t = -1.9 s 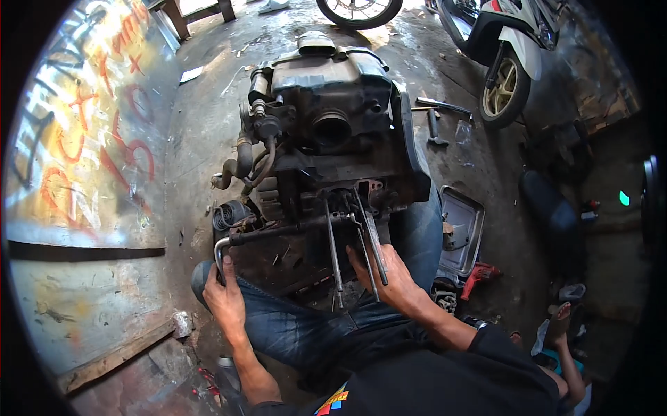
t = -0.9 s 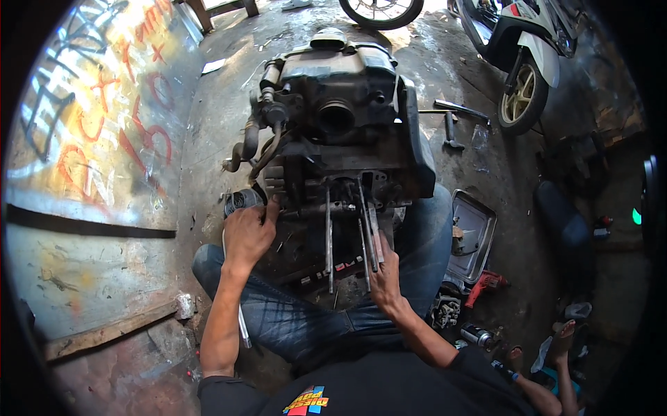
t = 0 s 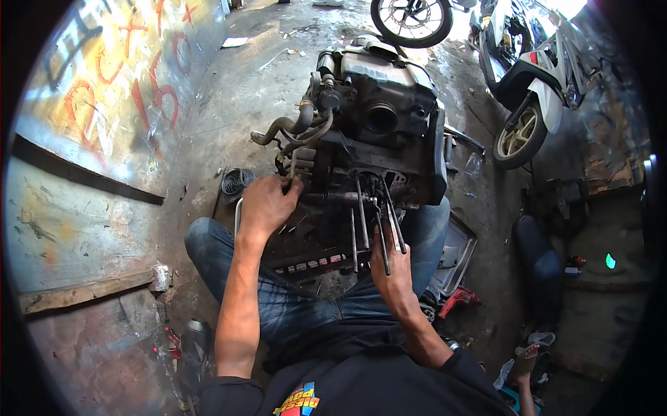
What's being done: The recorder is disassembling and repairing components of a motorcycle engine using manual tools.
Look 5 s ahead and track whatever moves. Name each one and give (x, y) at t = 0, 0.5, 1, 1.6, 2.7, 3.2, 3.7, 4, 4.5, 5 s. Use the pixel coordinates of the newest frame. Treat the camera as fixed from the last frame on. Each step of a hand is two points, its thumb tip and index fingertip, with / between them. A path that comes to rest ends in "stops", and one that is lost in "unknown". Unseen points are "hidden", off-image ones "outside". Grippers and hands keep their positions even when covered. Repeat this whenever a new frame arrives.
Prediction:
L-shaped chrome wrench with long black socket: (240, 204) (248, 200) (245, 202) (234, 205) (219, 289) (224, 266) (245, 201) (253, 211) (242, 203) (234, 238)
offset metal ring spanner: (379, 227) (383, 225) (388, 230) (374, 237) (364, 231) (367, 230) hidden hidden hidden (396, 245)
left hand: (300, 179)/(289, 193) (302, 180)/(293, 194) (301, 184)/(294, 196) (295, 182)/(290, 195) (271, 184)/(261, 199) (290, 180)/(277, 192) (269, 190)/(270, 190) (259, 182)/(273, 197) (262, 177)/(273, 189) (327, 186)/(309, 190)
right hand: (375, 243)/(376, 224) (376, 254)/(378, 237) (385, 264)/(377, 243) (370, 247)/(375, 233) (368, 242)/(364, 229) (371, 240)/(368, 229) (403, 273)/(403, 260) (450, 285)/(446, 282) (381, 307)/(379, 303) (392, 244)/(393, 230)

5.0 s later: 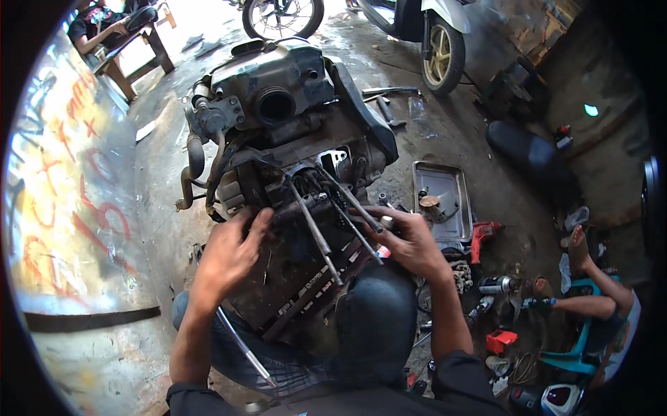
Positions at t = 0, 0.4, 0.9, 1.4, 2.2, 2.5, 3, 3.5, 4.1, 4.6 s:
L-shaped chrome wrench with long black socket: (221, 314) (200, 266) stops
offset metal ring spanner: (379, 227) (353, 228) (340, 217) (331, 220) (349, 210) (344, 208) (363, 200) (360, 165) (362, 174) (359, 171)
left hand: (267, 213)/(258, 227) (280, 201)/(263, 229) (279, 190)/(263, 221) (284, 199)/(263, 235) (275, 184)/(268, 217) (274, 182)/(265, 207) (290, 193)/(282, 209) (293, 206)/(282, 227) (299, 212)/(292, 231) (295, 214)/(293, 228)
right hand: (374, 229)/(367, 214) (365, 241)/(362, 228) (339, 234)/(337, 222) (332, 227)/(331, 210) (364, 230)/(361, 222) (358, 227)/(357, 221) (352, 211)/(351, 197) (339, 195)/(342, 185) (356, 207)/(348, 190) (349, 199)/(343, 185)

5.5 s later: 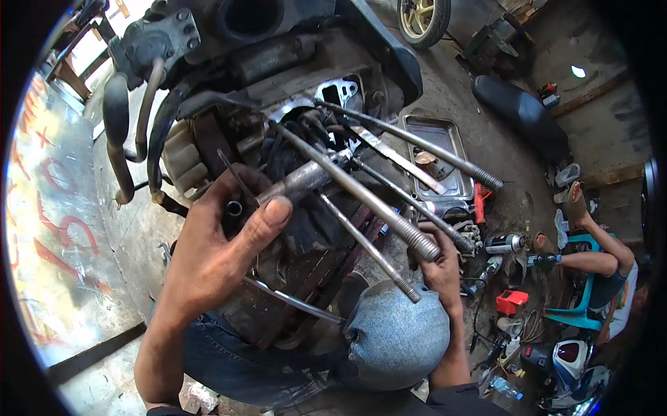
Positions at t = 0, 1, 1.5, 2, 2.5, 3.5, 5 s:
L-shaped chrome wrench with long black socket: (246, 277) (195, 276) (209, 292) (181, 307) (168, 308) (164, 308) (139, 305)
offset metal ring spanner: (429, 224) (391, 235) (367, 180) (378, 172) (373, 177) (352, 183) (337, 180)
left hand: (290, 203)/(267, 200) (207, 269)/(194, 247) (207, 288)/(206, 269) (176, 295)/(186, 282) (161, 273)/(173, 281) (165, 266)/(181, 278) (141, 245)/(144, 286)
right hand: (413, 242)/(412, 230) (398, 252)/(395, 228) (382, 206)/(379, 170) (382, 206)/(377, 163) (378, 192)/(372, 155) (366, 221)/(352, 180) (336, 204)/(324, 210)

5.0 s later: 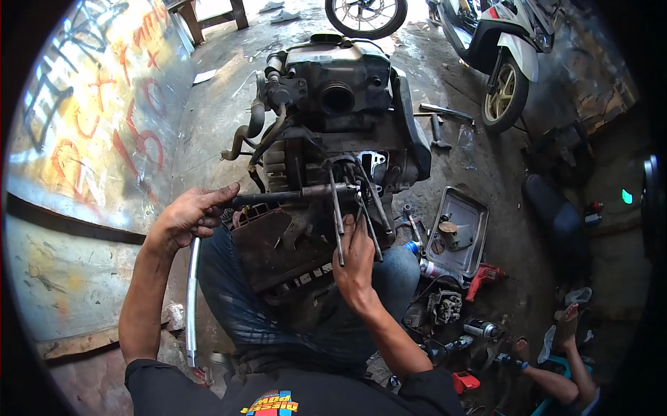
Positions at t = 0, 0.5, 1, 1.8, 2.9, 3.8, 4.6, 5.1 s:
L-shaped chrome wrench with long black socket: (200, 216) (197, 205) (200, 209) (198, 201) (207, 214) (202, 204) (203, 207) (217, 212)
offset metal ring spanner: (360, 208) (366, 204) (365, 208) (371, 210) (422, 223) (378, 220) (371, 218) (374, 208)
left hand: (235, 185)/(221, 206) (233, 176)/(219, 196) (235, 183)/(220, 203) (236, 177)/(223, 200) (238, 189)/(232, 211) (233, 184)/(229, 203) (233, 188)/(236, 199) (209, 208)/(229, 206)
right hand: (351, 221)/(344, 223) (351, 229)/(354, 210) (355, 227)/(359, 220) (357, 246)/(366, 215) (429, 246)/(429, 224) (374, 245)/(378, 222) (374, 240)/(374, 218) (379, 206)/(374, 227)

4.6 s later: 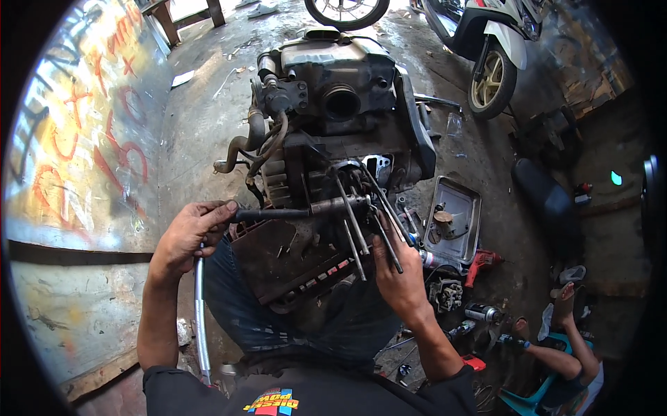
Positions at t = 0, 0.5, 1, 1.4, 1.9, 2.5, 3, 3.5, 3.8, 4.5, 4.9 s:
L-shaped chrome wrench with long black socket: (202, 229) (216, 229) (211, 236) (215, 243) (219, 247) (210, 242) (218, 244) (230, 236) (231, 229) (211, 240) (214, 234)
left hand: (233, 206)/(237, 215) (208, 227)/(228, 222) (213, 231)/(225, 249) (223, 243)/(234, 247) (224, 303)/(242, 286) (233, 295)/(241, 297) (247, 292)/(245, 297) (256, 275)/(254, 282) (251, 265)/(252, 262) (207, 234)/(226, 230) (213, 219)/(214, 252)
right hand: (382, 244)/(381, 222) (386, 211)/(381, 231) (384, 206)/(381, 235) (378, 208)/(367, 216) (376, 204)/(367, 229) (378, 216)/(380, 235) (378, 200)/(373, 215) (382, 199)/(381, 230) (381, 196)/(373, 227) (380, 205)/(377, 192) (379, 204)/(372, 196)

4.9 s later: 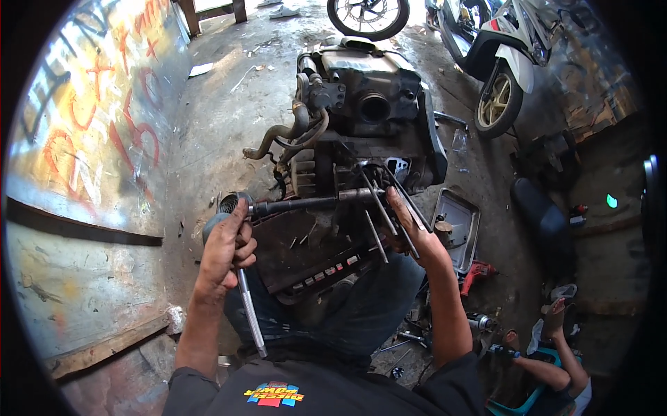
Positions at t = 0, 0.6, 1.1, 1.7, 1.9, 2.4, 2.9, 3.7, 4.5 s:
L-shaped chrome wrench with long black socket: (238, 216) (236, 210) (232, 214) (234, 205) (232, 201) (242, 207) (235, 215) (244, 214) (241, 218)
left hand: (238, 202)/(235, 234) (249, 201)/(253, 218) (272, 187)/(244, 220) (265, 188)/(244, 206) (263, 183)/(247, 203) (265, 187)/(251, 205) (244, 201)/(254, 199) (246, 203)/(245, 230) (241, 206)/(248, 231)
right hand: (394, 203)/(385, 196) (393, 192)/(385, 226) (384, 193)/(369, 199) (380, 196)/(366, 209) (387, 189)/(378, 211) (386, 187)/(388, 212) (389, 199)/(379, 197) (399, 202)/(391, 196) (393, 196)/(385, 195)

